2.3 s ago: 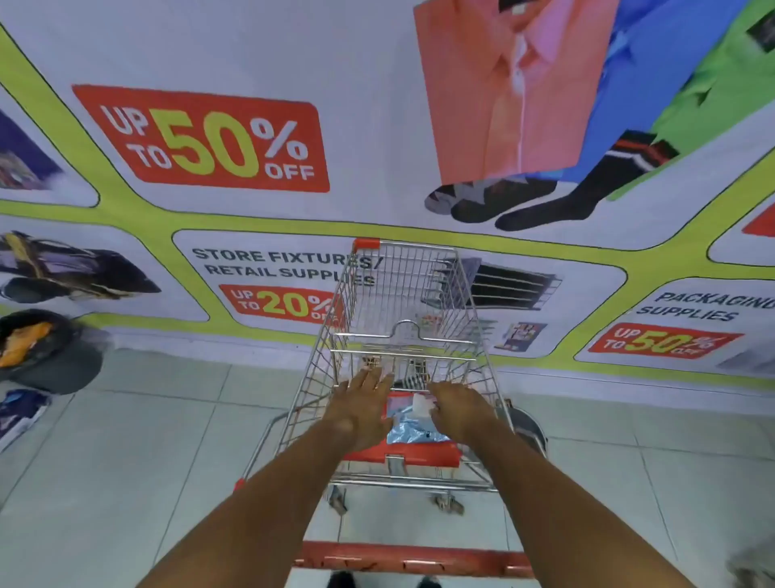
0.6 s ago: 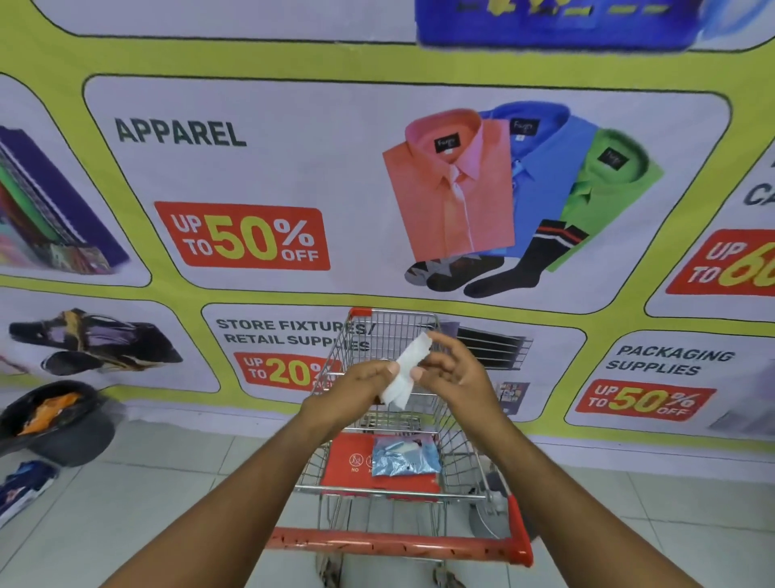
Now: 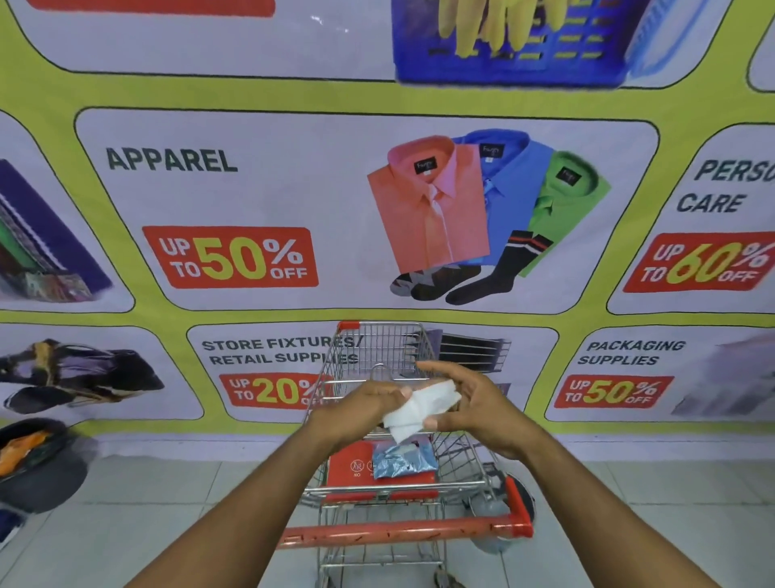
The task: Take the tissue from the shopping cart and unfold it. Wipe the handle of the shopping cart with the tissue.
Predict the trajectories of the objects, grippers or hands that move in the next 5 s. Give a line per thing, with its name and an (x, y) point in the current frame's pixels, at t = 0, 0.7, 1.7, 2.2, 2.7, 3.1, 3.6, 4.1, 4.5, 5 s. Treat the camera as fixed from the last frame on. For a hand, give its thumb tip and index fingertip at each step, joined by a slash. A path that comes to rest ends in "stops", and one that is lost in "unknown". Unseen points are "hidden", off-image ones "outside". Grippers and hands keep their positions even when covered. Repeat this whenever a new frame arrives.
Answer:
white tissue: (420, 409) (403, 451) (486, 518) (508, 514) (518, 518) (470, 521) (478, 521) (379, 526) (287, 529) (286, 530)
left hand: (410, 390)/(420, 408) (400, 442)/(405, 446) (287, 547)/(284, 496) (275, 552)/(271, 501) (269, 555)/(273, 505) (270, 557)/(274, 505) (275, 556)/(279, 503) (269, 555)/(277, 502) (256, 562)/(271, 492) (253, 563)/(266, 486)
right hand: (428, 431)/(418, 369) (416, 469)/(403, 433) outside/(494, 533) (541, 570)/(519, 519) (520, 569)/(502, 529) (462, 583)/(451, 523) (474, 584)/(460, 520) outside/(354, 535) outside/(267, 544) outside/(270, 559)

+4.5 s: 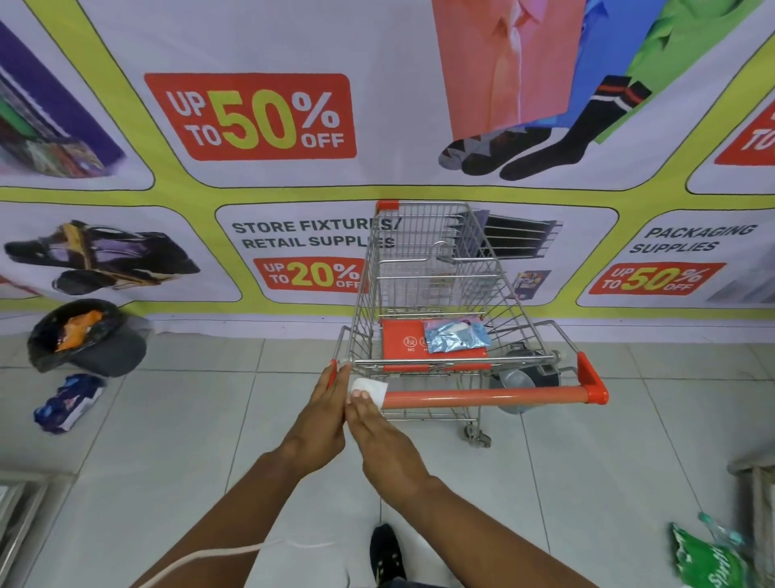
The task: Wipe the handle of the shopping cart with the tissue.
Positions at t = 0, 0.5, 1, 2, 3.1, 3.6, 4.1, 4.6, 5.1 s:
white tissue: (368, 392) (367, 392) (499, 385) (400, 384) (359, 397) (499, 391) (587, 382) (543, 315) (509, 242)
left hand: (340, 417)/(348, 360) (337, 417)/(343, 355) (344, 414)/(354, 361) (331, 415)/(348, 353) (330, 419)/(346, 350) (328, 416)/(350, 362) (333, 413)/(354, 361) (454, 338)/(450, 293) (503, 223)/(509, 223)
right hand: (374, 453)/(352, 403) (386, 467)/(356, 415) (522, 459)/(489, 402) (419, 417)/(391, 386) (388, 436)/(362, 410) (542, 435)/(499, 403) (628, 439)/(591, 398) (555, 318)/(547, 312) (517, 233)/(508, 219)

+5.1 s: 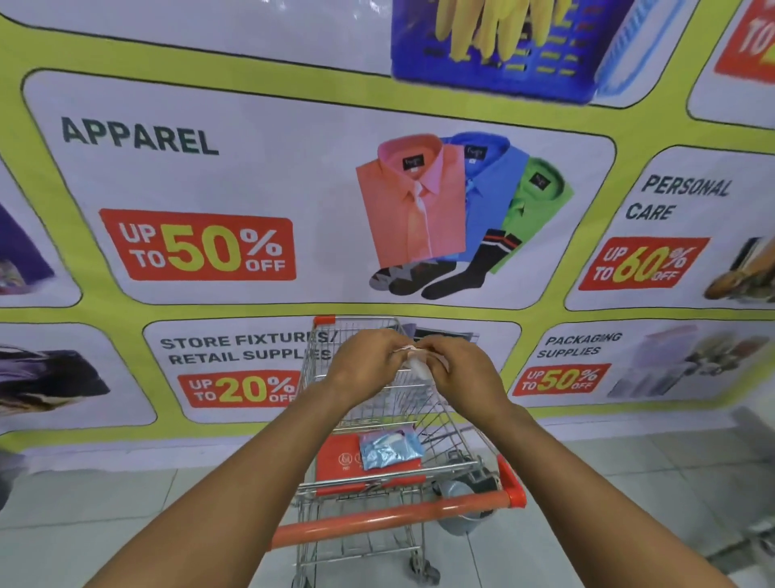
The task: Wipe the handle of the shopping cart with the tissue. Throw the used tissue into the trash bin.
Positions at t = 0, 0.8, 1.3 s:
white tissue: (418, 363) (519, 402) (489, 453)
left hand: (411, 347)/(417, 346) (516, 388)/(511, 374) (495, 403)/(486, 390)
right hand: (423, 355)/(415, 343) (536, 405)/(536, 411) (503, 459)/(506, 443)

